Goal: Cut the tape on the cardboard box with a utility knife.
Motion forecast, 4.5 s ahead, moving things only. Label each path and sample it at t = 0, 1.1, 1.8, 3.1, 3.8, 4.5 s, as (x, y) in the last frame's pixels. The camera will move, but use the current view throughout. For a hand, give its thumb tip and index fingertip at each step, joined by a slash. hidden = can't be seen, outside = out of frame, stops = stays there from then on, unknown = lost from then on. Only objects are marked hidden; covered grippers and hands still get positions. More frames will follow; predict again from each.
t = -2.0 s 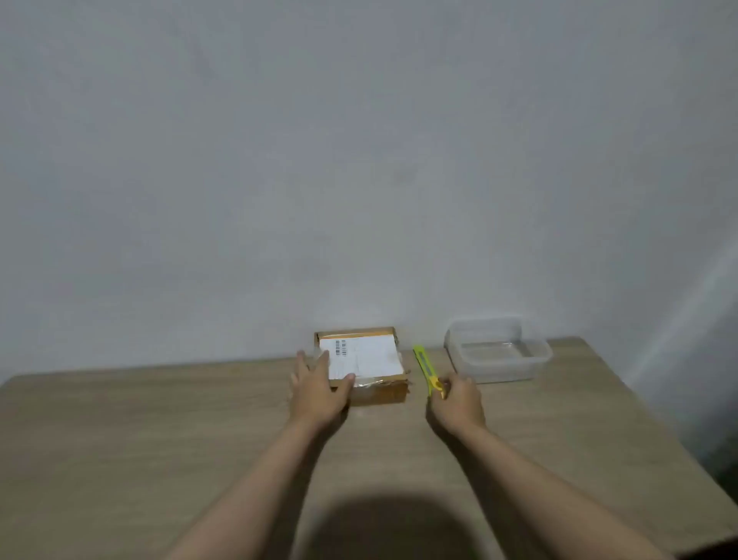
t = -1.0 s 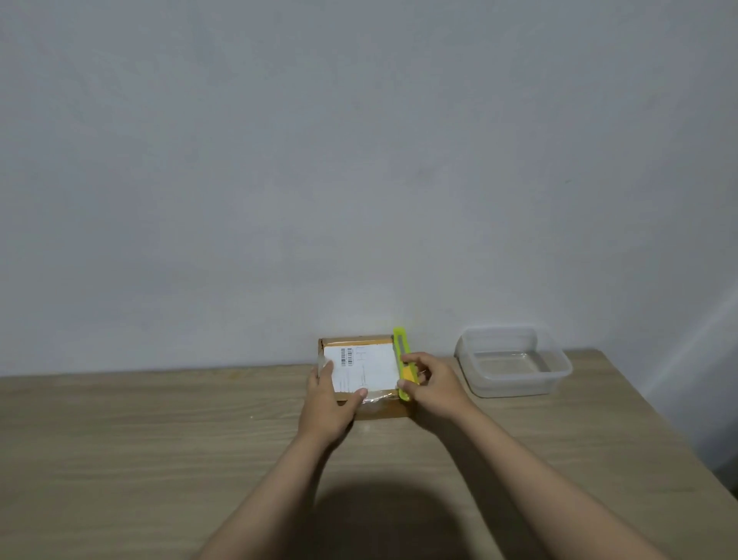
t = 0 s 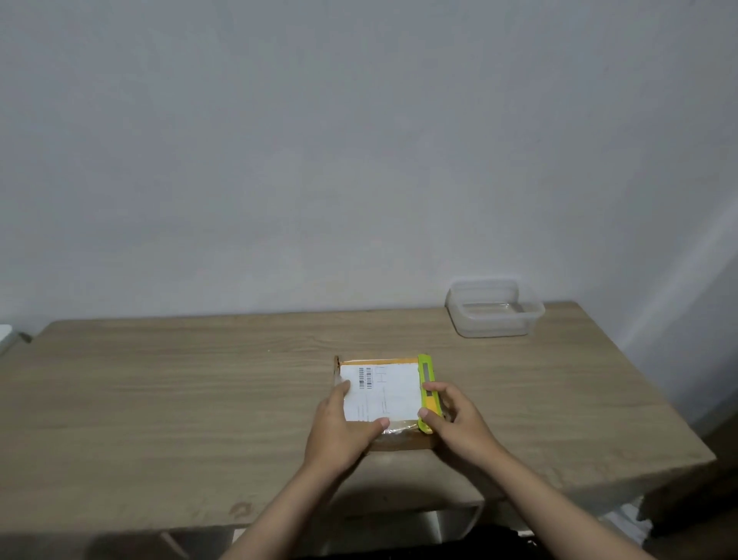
cardboard box with white label: (384, 400) (391, 406) (391, 407) (389, 405) (392, 412) (404, 440)
yellow-green utility knife: (428, 393) (464, 403) (453, 399) (457, 416) (478, 414) (479, 433)
left hand: (386, 420)/(347, 381) (387, 432)/(347, 378) (389, 435)/(349, 381) (388, 430)/(345, 379) (366, 416)/(343, 393) (401, 490)/(378, 415)
right hand: (419, 415)/(422, 392) (468, 417)/(459, 388) (460, 412)/(451, 390) (463, 433)/(454, 416) (487, 422)/(469, 398) (490, 440)/(474, 414)

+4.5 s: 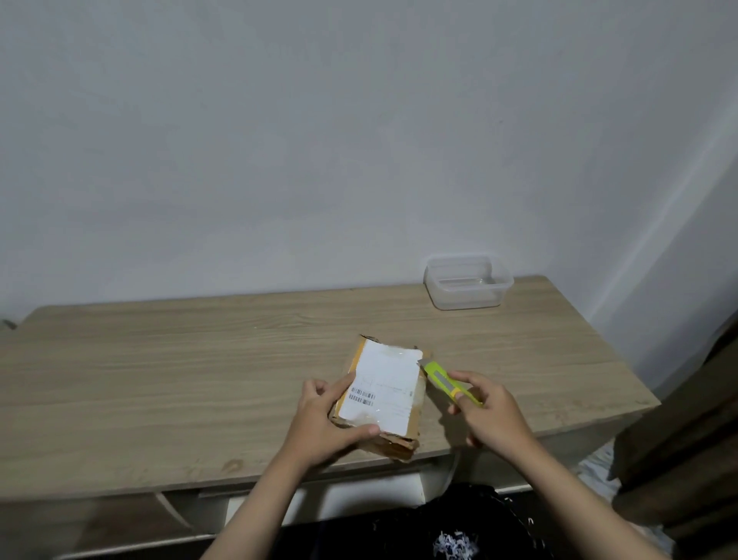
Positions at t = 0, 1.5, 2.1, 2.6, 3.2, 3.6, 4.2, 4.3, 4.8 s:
yellow-green utility knife: (450, 386) (456, 401) (479, 412) (473, 408) (454, 389) (436, 374) (431, 369) stops
left hand: (379, 434)/(358, 375) (396, 428)/(363, 377) (384, 399)/(370, 387) (372, 394)/(355, 358) (377, 410)/(333, 356) stops
right hand: (459, 391)/(445, 370) (467, 405)/(451, 388) (488, 419)/(474, 396) (486, 418)/(471, 394) (462, 400)/(449, 376) (445, 383)/(435, 359) (439, 379)/(434, 366) (441, 380)/(436, 367) (441, 384)/(435, 375)

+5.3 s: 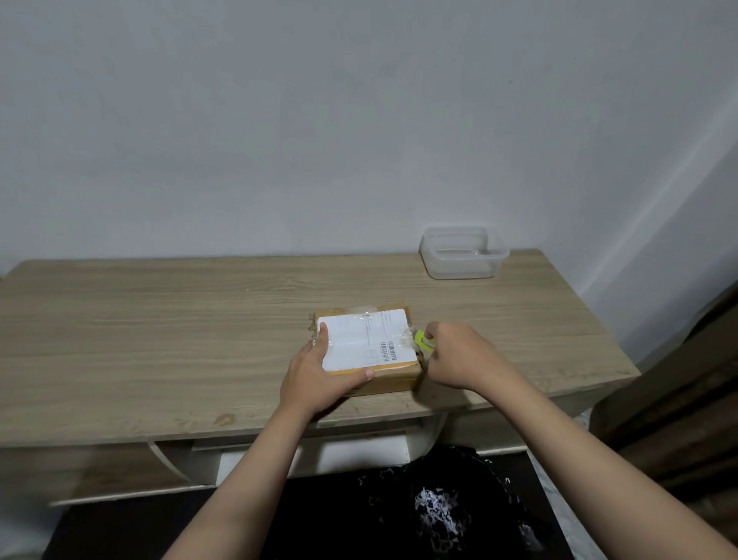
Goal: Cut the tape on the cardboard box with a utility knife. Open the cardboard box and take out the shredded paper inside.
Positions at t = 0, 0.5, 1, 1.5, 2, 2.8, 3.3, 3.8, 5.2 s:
cardboard box with white label: (367, 348) (367, 349) (367, 348) (366, 349) (359, 341) (354, 331) (346, 311) (333, 300) (322, 346)
yellow-green utility knife: (426, 343) (427, 353) (451, 365) (454, 349) (449, 349) (435, 331) (419, 311) (407, 269) (390, 266)
left hand: (372, 371)/(322, 321) (372, 372)/(322, 322) (374, 372)/(322, 322) (367, 376)/(324, 323) (350, 361)/(317, 317) (339, 363)/(327, 338) (377, 332)/(295, 318) (321, 329)/(286, 302) (296, 371)/(274, 332)
right hand: (436, 354)/(428, 341) (444, 368)/(432, 355) (458, 372)/(447, 356) (462, 359)/(449, 335) (452, 359)/(444, 326) (435, 345)/(429, 315) (417, 321)/(419, 303) (398, 282)/(404, 272) (356, 340)/(367, 328)

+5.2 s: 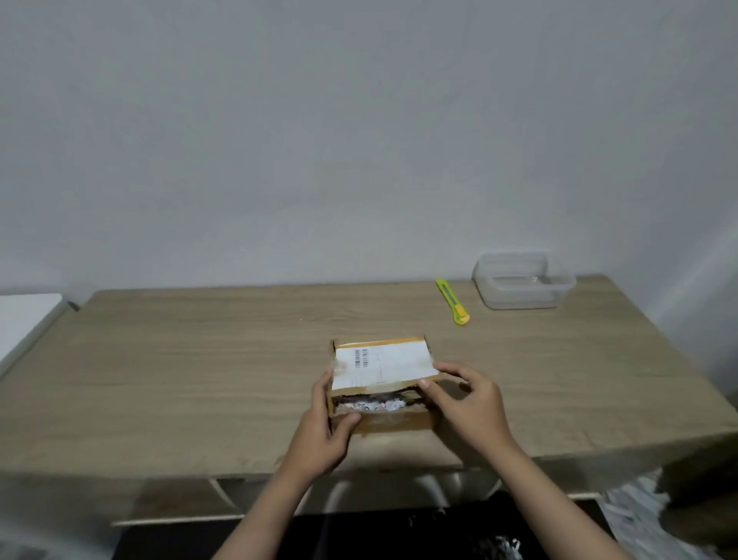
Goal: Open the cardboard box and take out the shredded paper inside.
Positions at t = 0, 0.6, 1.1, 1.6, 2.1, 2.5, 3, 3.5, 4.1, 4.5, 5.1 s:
white shredded paper: (378, 404) (378, 404) (378, 404) (386, 389) (384, 394) (383, 396) (381, 394) (384, 375) (424, 322) (547, 314) (631, 353)
left hand: (357, 413)/(332, 370) (352, 426)/(334, 382) (359, 428)/(335, 383) (378, 422)/(376, 358) (362, 421)/(375, 365) (375, 419)/(371, 374) (380, 411)/(370, 370) (379, 394)/(380, 340) (403, 345)/(408, 289) (490, 337)/(496, 286) (571, 383)/(561, 337)
right hand: (421, 384)/(431, 369) (418, 328)/(432, 302) (402, 346)/(415, 314) (391, 417)/(392, 350) (396, 424)/(391, 369) (396, 422)/(385, 368) (382, 417)/(387, 379) (378, 387)/(383, 358) (419, 344)/(408, 300) (518, 337)/(499, 295) (591, 380)/(569, 347)

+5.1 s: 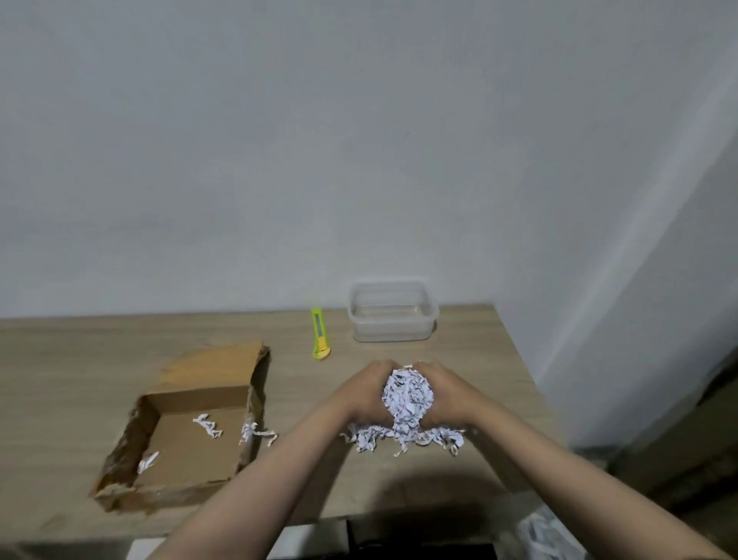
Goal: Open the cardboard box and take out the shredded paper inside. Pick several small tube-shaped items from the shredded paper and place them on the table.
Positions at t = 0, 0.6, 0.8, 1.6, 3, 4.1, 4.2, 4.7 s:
white shredded paper: (407, 403) (408, 405) (408, 407) (402, 407) (393, 414) (387, 414) stops
bundle of green and brown tubes: hidden hidden hidden hidden (406, 406) (398, 391) (399, 391) (397, 384)
left hand: (398, 427)/(404, 375) (395, 412)/(382, 363) (400, 417)/(401, 384) (396, 424)/(399, 386) (390, 440)/(385, 408) (387, 445)/(380, 420) (387, 446)/(380, 419) (388, 453)/(378, 414)
right hand: (414, 425)/(401, 387) (414, 413)/(414, 358) (416, 407)/(421, 405) (419, 411)/(401, 399) (417, 410)/(412, 392) (408, 387)/(397, 374) (408, 386)/(399, 372) (405, 385)/(408, 375)

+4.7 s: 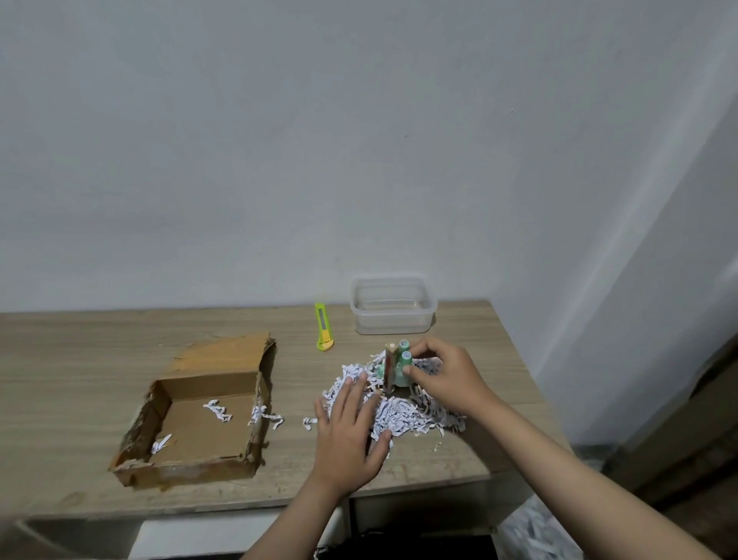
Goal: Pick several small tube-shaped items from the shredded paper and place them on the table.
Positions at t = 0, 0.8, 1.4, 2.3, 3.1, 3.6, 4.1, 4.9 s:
white shredded paper: (390, 403) (397, 397) (411, 393) (415, 393) (401, 398) (404, 402) (401, 408) (399, 406)
bundle of green and brown tubes: (398, 367) (421, 360) (459, 350) (460, 329) (469, 328) stops
bundle of green and brown tubes: (382, 373) (382, 373) (382, 373) (382, 373) (382, 373) (382, 373) (385, 373) (392, 356)
left hand: (389, 435)/(379, 399) (418, 396)/(399, 359) (386, 398)/(361, 371) (386, 398)/(366, 374) (387, 399)/(375, 369) (389, 406)/(383, 400) (380, 401)/(368, 399) (379, 398)/(365, 382)
right hand: (406, 369)/(408, 359) (427, 358)/(423, 332) (464, 345)/(457, 319) (464, 320)/(461, 317) (405, 368)/(400, 362) (426, 370)/(420, 369) (376, 377)/(373, 373) (383, 357)/(374, 341)

